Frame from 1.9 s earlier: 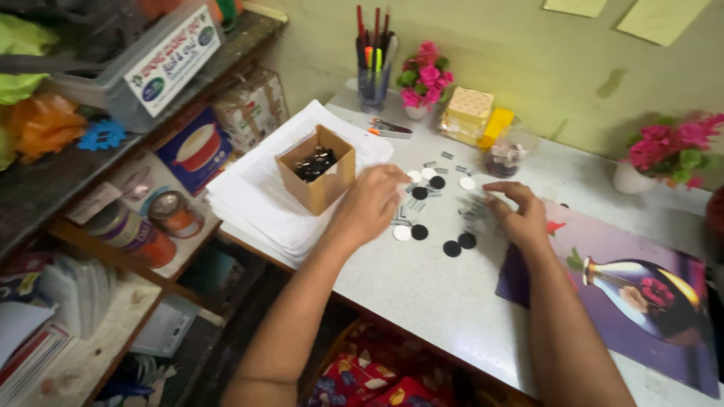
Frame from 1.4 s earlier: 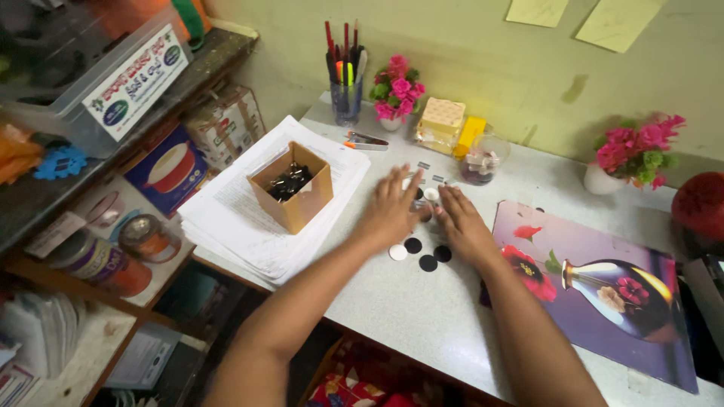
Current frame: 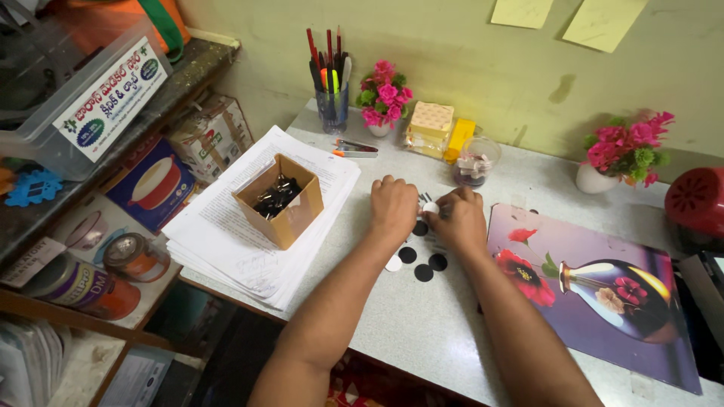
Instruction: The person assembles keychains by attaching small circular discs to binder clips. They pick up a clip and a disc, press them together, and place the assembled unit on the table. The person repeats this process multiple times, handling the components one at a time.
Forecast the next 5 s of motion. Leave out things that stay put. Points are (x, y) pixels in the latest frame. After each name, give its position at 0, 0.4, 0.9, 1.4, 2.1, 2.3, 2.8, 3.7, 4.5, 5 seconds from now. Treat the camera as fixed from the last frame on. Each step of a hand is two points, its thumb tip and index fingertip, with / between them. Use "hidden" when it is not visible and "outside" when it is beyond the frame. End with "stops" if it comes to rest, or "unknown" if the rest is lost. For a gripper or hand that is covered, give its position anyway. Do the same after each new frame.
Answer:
white disc: (430, 209) (421, 207) (410, 203) (398, 200) (398, 200) (398, 200) (398, 200) hidden hidden hidden
black disc: (420, 228) (420, 228) (420, 228) (420, 228) (420, 228) (418, 228) (427, 227) (390, 220) (274, 195) hidden
left hand: (419, 208)/(409, 199) (414, 195)/(414, 183) (403, 207)/(395, 200) (268, 186)/(247, 188) (365, 200)/(369, 193) (388, 208)/(392, 196) (382, 200)/(389, 188) (316, 189)/(322, 182) (254, 182)/(256, 179) (243, 188)/(222, 176)
right hand: (425, 216)/(440, 207) (444, 200)/(444, 199) (438, 206)/(433, 198) (436, 208)/(432, 201) (424, 226)/(420, 217) (418, 235)/(416, 223) (419, 237)/(418, 219) (389, 220)/(394, 214) (277, 190)/(278, 181) (261, 199)/(252, 185)

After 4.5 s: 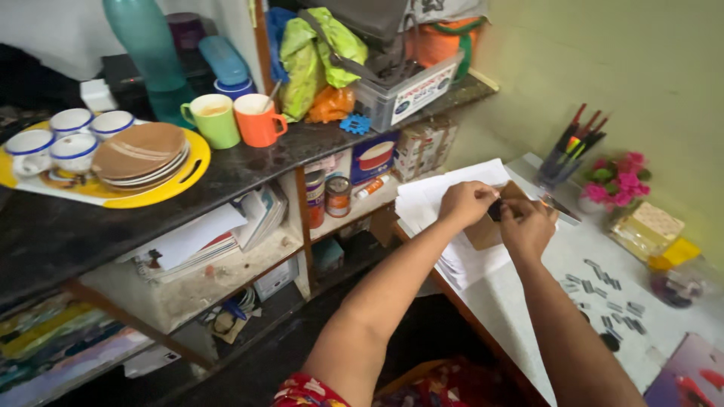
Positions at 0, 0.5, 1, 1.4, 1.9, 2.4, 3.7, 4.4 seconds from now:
white disc: hidden hidden (501, 193) (492, 199) (481, 206) (481, 206) (481, 206) hidden
white disc: (572, 318) (572, 318) (572, 318) (572, 318) (572, 318) (577, 315) hidden (514, 217)
left hand: (497, 193)/(495, 192) (474, 194)/(464, 178) (500, 198)/(498, 189) (497, 213)/(504, 193) (587, 288)/(605, 292) (584, 317)/(577, 304) (591, 298)/(582, 287) (511, 191)/(505, 191)
right hand: (505, 208)/(509, 203) (500, 208)/(502, 195) (507, 201)/(512, 194) (523, 211)/(528, 203) (651, 299)/(645, 291) (603, 329)/(604, 313) (608, 316)/(611, 302) (627, 326)/(628, 307)

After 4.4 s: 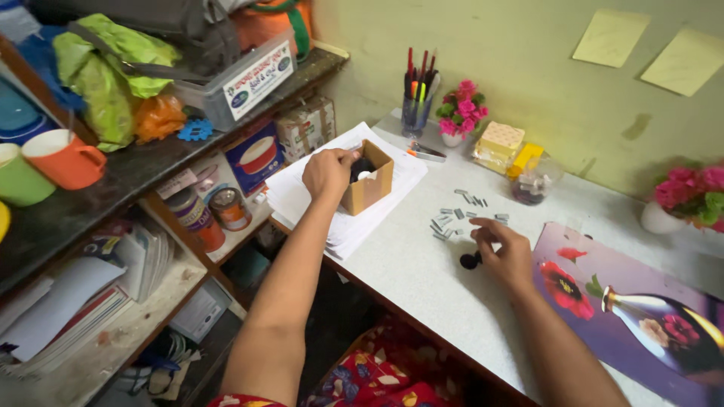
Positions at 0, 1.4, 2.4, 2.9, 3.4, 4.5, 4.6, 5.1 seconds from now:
small open cardboard box: (368, 179) (368, 179) (364, 175) (368, 169) (363, 170) (354, 174) stops
small clear plastic cup: (534, 183) (534, 183) (534, 183) (534, 183) (534, 183) (538, 186) (533, 190) (483, 201)
black disc: (468, 261) (491, 260) hidden hidden hidden hidden hidden hidden
left hand: (353, 153)/(349, 154) (354, 144)/(357, 139) (369, 193)/(332, 150) (367, 188)/(330, 150) (371, 188)/(330, 142) (492, 220)/(496, 207) (494, 235)/(503, 223) (486, 265)/(502, 250)
right hand: (479, 237)/(475, 221) (490, 264)/(486, 256) (372, 155)/(362, 144) (389, 145)/(385, 136) (489, 186)/(487, 182) (521, 194)/(566, 160) (520, 194)/(559, 163) (481, 209)/(511, 170)

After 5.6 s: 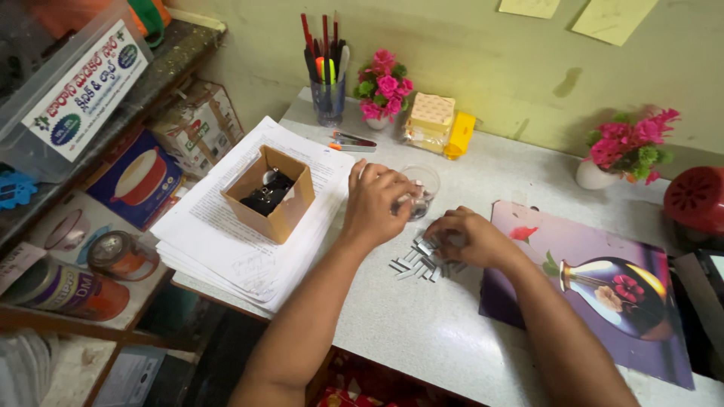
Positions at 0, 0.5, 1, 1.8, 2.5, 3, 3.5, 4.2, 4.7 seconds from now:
small clear plastic cup: (419, 192) (406, 192) (406, 192) (406, 192) (406, 192) (406, 192) (406, 192) (406, 192) (404, 199)
left hand: (412, 201)/(416, 193) (371, 180)/(389, 172) (370, 181)/(388, 168) (372, 173)/(384, 166) (380, 176)/(391, 166) (374, 172)/(385, 163) (374, 173)/(385, 166) (375, 175)/(385, 169) (413, 207)/(413, 182)
right hand: (443, 255)/(429, 237) (433, 173)/(433, 165) (449, 214)/(438, 207) (420, 240)/(418, 234) (423, 191)/(421, 183) (443, 232)/(434, 224) (419, 247)/(419, 243) (418, 252)/(412, 247) (430, 199)/(426, 194)

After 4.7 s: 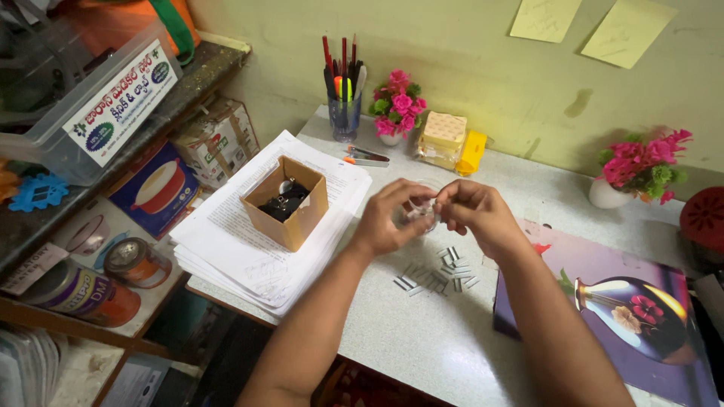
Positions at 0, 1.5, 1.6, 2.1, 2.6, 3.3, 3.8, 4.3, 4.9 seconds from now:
silver staple strip: hidden hidden hidden hidden hidden (383, 176) (383, 179) (397, 179) (395, 200)
left hand: (428, 218)/(428, 193) (404, 180)/(400, 158) (396, 178)/(395, 158) (386, 174)/(385, 160) (391, 178)/(392, 166) (375, 171)/(380, 166) (372, 168)/(379, 164) (395, 182)/(397, 167) (389, 182)/(394, 184)
right hand: (445, 212)/(441, 207) (436, 188)/(436, 180) (435, 192)/(432, 185) (404, 283)/(405, 274) (411, 267)/(409, 263) (421, 245)/(418, 236) (415, 270)/(409, 261) (444, 190)/(441, 179) (435, 199)/(437, 186)

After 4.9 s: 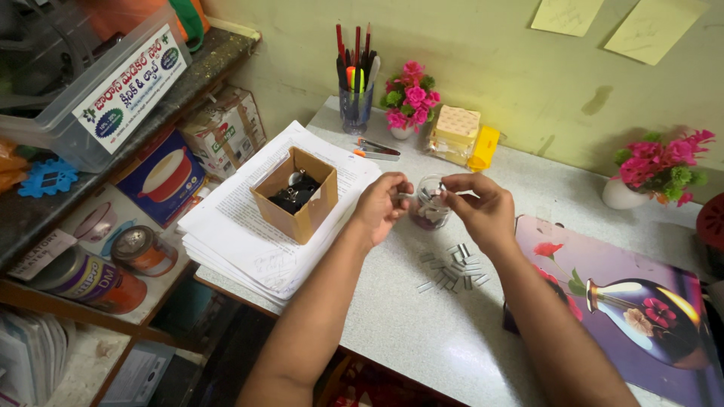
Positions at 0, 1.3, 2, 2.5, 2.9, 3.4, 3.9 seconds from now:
silver staple strip: (404, 196) (410, 169) hidden hidden hidden hidden hidden
left hand: (399, 178)/(404, 180) (406, 175)/(406, 170) (402, 183)/(407, 164) (432, 196)/(434, 161) (434, 195)/(433, 159) (448, 224)/(420, 160) (439, 214)/(397, 154)
right hand: (446, 196)/(448, 183) (456, 191)/(453, 182) (454, 188)/(451, 177) (436, 203)/(435, 189) (440, 201)/(437, 192) (456, 194)/(445, 172) (469, 202)/(467, 183)

